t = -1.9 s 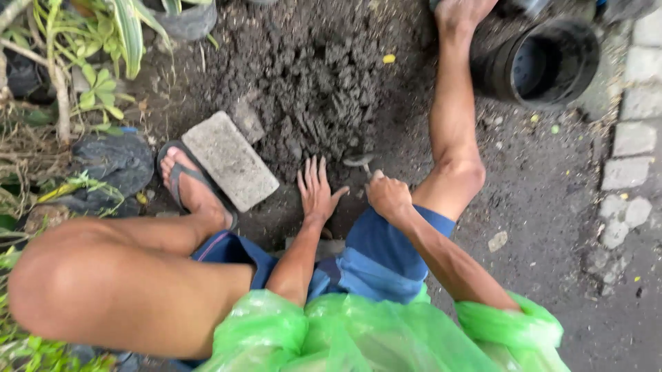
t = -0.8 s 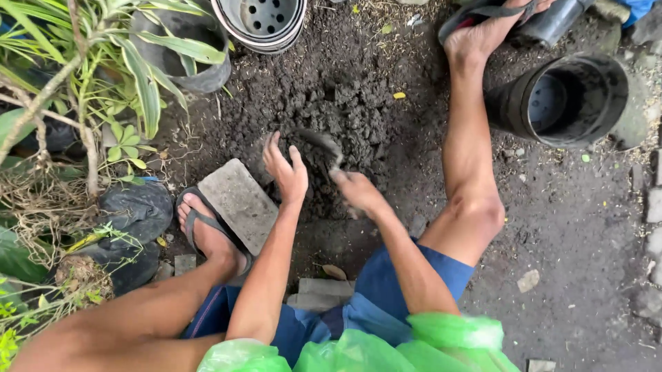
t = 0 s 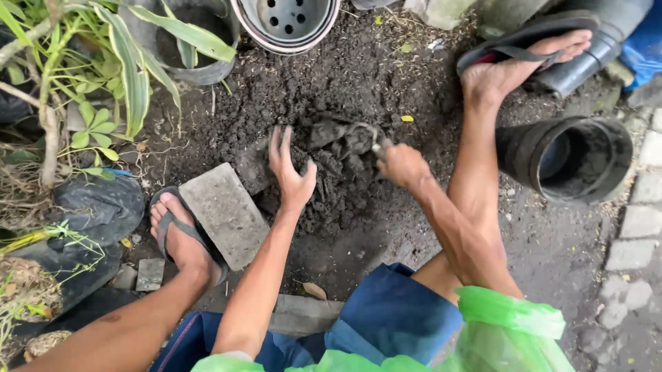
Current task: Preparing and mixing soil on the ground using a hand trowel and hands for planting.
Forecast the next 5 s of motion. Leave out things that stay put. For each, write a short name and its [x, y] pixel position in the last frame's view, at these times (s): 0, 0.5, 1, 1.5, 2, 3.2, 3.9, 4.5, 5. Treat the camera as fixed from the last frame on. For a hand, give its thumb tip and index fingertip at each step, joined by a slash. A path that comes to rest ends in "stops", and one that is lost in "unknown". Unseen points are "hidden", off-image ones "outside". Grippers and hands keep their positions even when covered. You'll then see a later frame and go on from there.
metal hand trowel: [364, 132] [400, 154] [437, 193] [557, 169] [360, 179] [347, 200] [488, 158] [517, 171] [511, 165]
left hand: [310, 158]/[288, 126] [333, 171]/[325, 144] [349, 161]/[340, 139] [337, 173]/[326, 145] [345, 182]/[332, 154] [336, 163]/[327, 156] [325, 164]/[321, 158] [325, 171]/[321, 167] [320, 172]/[317, 169]
right hand: [381, 165]/[389, 155] [395, 201]/[400, 196] [438, 236]/[448, 225] [496, 201]/[503, 224] [344, 200]/[335, 219] [329, 223]/[327, 223] [408, 193]/[401, 205] [415, 189]/[408, 202] [409, 187]/[401, 198]

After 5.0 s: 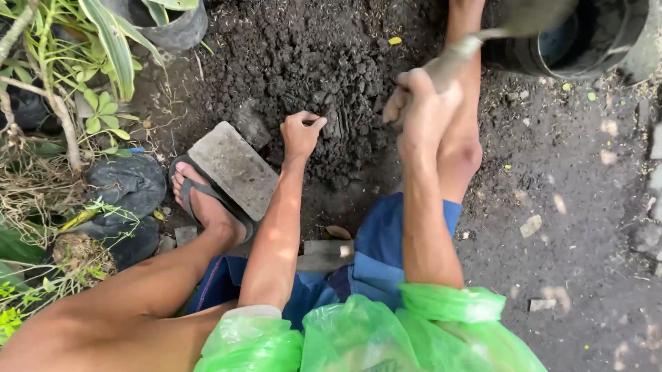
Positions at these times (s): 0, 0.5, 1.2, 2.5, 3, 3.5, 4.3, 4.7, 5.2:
metal hand trowel: [496, 29] [440, 11] [339, 144] [326, 154] [423, 118] [412, 122] [403, 122] [448, 56] [410, 53]
left hand: [320, 119]/[317, 118] [223, 96]/[226, 83] [242, 110]/[232, 101] [243, 123]/[228, 105] [343, 150]/[333, 110] [345, 134]/[329, 117] [351, 115]/[332, 110] [316, 109]/[304, 90] [320, 154]/[293, 122]
right hand: [398, 88]/[392, 103] [368, 91]/[368, 101] [324, 181]/[319, 193] [315, 201]/[313, 205] [380, 167]/[385, 168] [375, 171]/[376, 171] [371, 170]/[371, 172] [411, 97]/[415, 112] [369, 117]/[364, 130]

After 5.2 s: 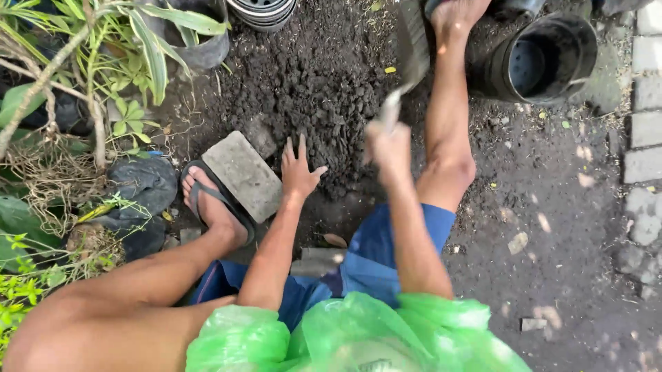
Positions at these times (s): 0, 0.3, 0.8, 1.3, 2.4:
metal hand trowel: [408, 72] [350, 150] [346, 151] [328, 154] [408, 219]
left hand: [325, 166]/[300, 136] [317, 149]/[302, 132] [287, 138]/[287, 129] [264, 130]/[264, 126] [314, 167]/[314, 157]
right hand: [371, 128]/[366, 140] [339, 181]/[338, 185] [332, 185]/[331, 189] [324, 192]/[323, 195] [380, 264]/[382, 263]

